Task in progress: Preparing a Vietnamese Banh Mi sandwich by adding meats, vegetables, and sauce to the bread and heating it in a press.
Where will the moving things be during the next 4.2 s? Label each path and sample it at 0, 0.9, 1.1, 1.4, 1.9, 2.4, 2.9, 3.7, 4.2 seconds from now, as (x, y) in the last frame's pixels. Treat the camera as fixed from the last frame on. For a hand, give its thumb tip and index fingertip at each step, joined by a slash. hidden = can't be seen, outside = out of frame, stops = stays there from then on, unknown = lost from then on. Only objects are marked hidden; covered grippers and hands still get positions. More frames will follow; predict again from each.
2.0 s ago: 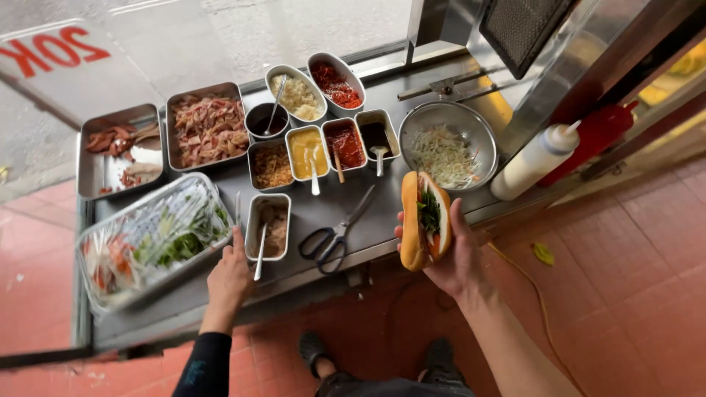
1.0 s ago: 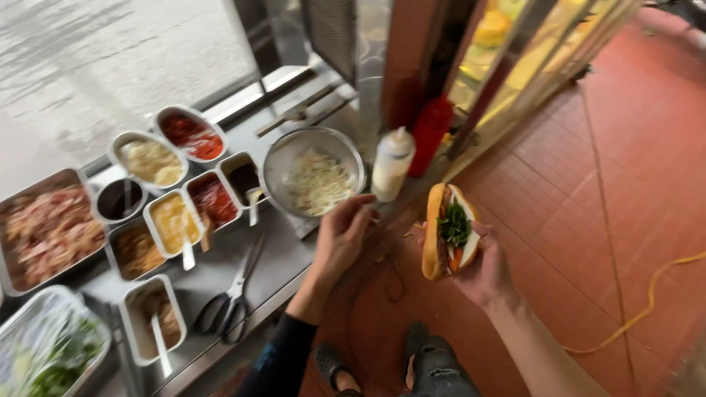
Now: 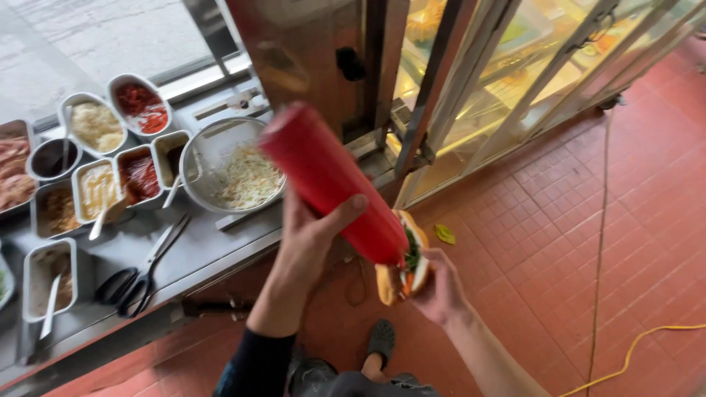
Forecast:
banh mi sandwich: (404, 262) (268, 292) (272, 275) (273, 280) (410, 245) (478, 219) (387, 208) (43, 273) (68, 254)
red squeeze bottle: (334, 185) (112, 211) (130, 247) (125, 207) (307, 249) (378, 138) (342, 146) stops
metal tongs: (22, 325) (22, 325) (22, 325) (22, 325) (22, 325) (22, 325) (22, 325) (22, 325) (31, 312)
left hand: (360, 198)/(337, 156) (161, 213)/(101, 189) (184, 250)/(133, 219) (171, 210)/(119, 189) (273, 226)/(297, 227) (351, 144)/(374, 131) (290, 217)/(313, 223) outside outside
right hand: (421, 249)/(395, 245) (285, 273)/(266, 278) (284, 260)/(262, 263) (286, 267)/(267, 269) (440, 236)/(399, 224) (511, 210)/(470, 200) (411, 188)/(370, 190) (51, 248)/(33, 248) (73, 239)/(67, 238)

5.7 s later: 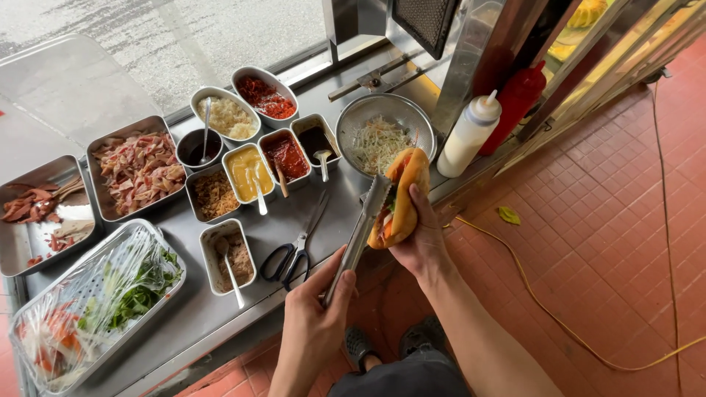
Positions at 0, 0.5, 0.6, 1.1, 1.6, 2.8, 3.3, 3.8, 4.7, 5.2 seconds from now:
banh mi sandwich: (400, 198) (441, 208) (460, 212) (641, 323) outside outside outside hidden hidden hidden
metal tongs: (357, 237) (386, 251) (407, 258) (503, 317) outside outside outside outside outside outside
left hand: (350, 274)/(343, 248) (382, 300)/(367, 244) (396, 308)/(387, 246) (509, 363)/(510, 311) outside outside outside outside outside outside
right hand: (416, 188)/(394, 176) (463, 201)/(439, 190) (483, 209)/(460, 195) (657, 321)/(625, 300) outside outside outside outside outside outside

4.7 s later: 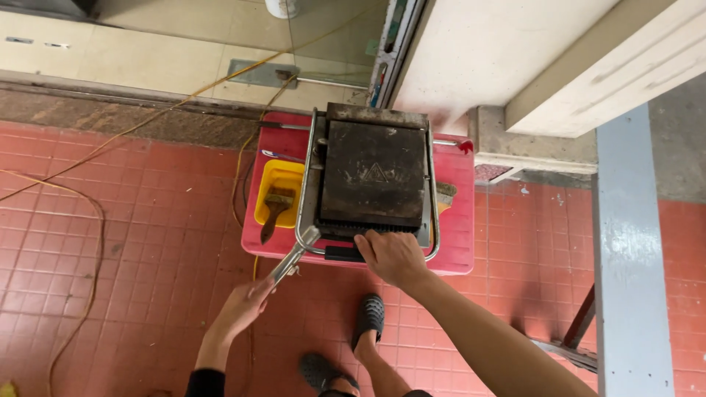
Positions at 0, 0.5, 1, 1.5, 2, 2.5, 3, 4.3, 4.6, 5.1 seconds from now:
metal tongs: (289, 260) (175, 318) outside outside outside outside outside stops
sandwich press lid: (374, 176) (357, 189) (357, 189) hidden hidden hidden hidden hidden hidden hidden
left hand: (271, 281)/(275, 295) (166, 374)/(178, 365) outside outside outside outside unknown
right hand: (357, 237)/(374, 251) (268, 273)/(268, 254) outside outside outside outside unknown

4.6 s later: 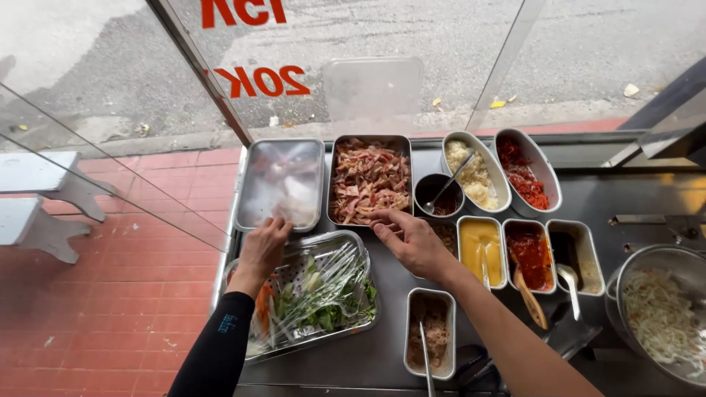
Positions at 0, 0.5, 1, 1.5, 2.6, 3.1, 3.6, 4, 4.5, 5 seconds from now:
left hand: (280, 234)/(287, 224) (287, 231)/(298, 217) (287, 233)/(314, 215) (286, 216)/(295, 210) (298, 155)/(291, 136) (316, 156)/(312, 132) (270, 147)/(257, 136) (261, 166)/(248, 154) (279, 189)/(254, 167) (379, 75)/(378, 62)
right hand: (376, 225)/(369, 216) (374, 228)/(373, 218) (332, 234)/(334, 218) (320, 229)/(315, 212) (310, 192)/(316, 171) (315, 196)/(318, 175) (313, 198)/(317, 177) (313, 200)/(317, 178) (326, 197)/(333, 167) (438, 174)/(447, 158)

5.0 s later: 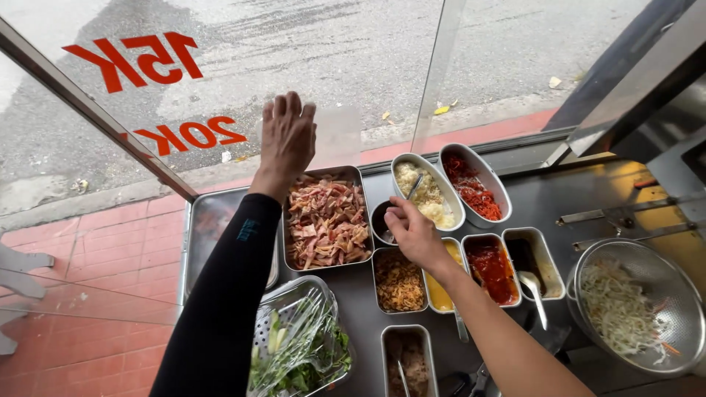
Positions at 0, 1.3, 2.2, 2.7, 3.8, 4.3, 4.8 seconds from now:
clear plastic container lid: (318, 137) (319, 216) (321, 215) (319, 212) (324, 210) (313, 208) (313, 208)
metal vegetable tray with plastic wrap: (298, 342) (298, 342) (298, 342) (298, 342) (298, 342) (298, 342) (263, 343)
left hand: (310, 125)/(307, 112) (321, 272)/(327, 256) (284, 253)/(291, 228) (279, 226)/(275, 202) (281, 169)/(280, 165) (217, 264)/(218, 253) outside
right hand: (386, 217)/(392, 197) (363, 263)/(364, 246) (359, 243)/(372, 246) (354, 210)/(353, 193) (339, 177)/(340, 158) (314, 250)/(315, 242) (328, 323)/(330, 303)

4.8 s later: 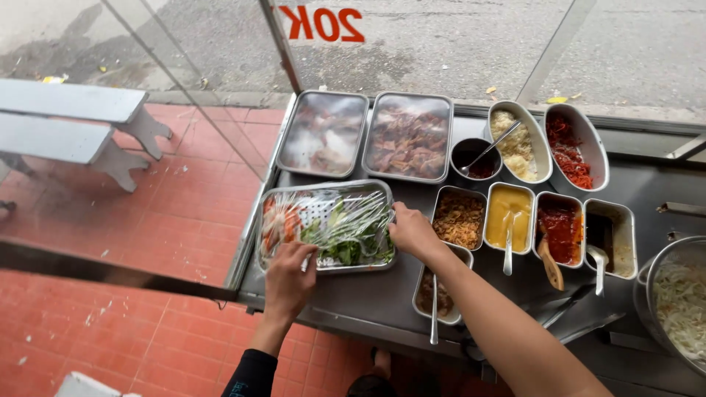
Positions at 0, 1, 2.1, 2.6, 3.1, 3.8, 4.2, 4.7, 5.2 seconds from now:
metal vegetable tray with plastic wrap: (328, 226) (322, 225) (316, 231) (315, 228) (317, 225) (314, 223) (315, 220) (315, 226) (312, 225)
left hand: (315, 254)/(314, 249) (256, 266)/(260, 272) (240, 269)/(245, 272) (235, 273)/(235, 266) (243, 262)/(244, 260) (249, 270)/(253, 268) (282, 257)/(282, 257) (270, 252)/(271, 254) (266, 251)/(269, 253)
right hand: (390, 226)/(396, 213) (369, 229)/(374, 236) (384, 287)/(385, 284) (389, 285)/(389, 283) (394, 275)/(394, 271) (383, 275)/(384, 269) (371, 247)/(380, 235) (382, 249)/(381, 251) (387, 261)/(383, 261)

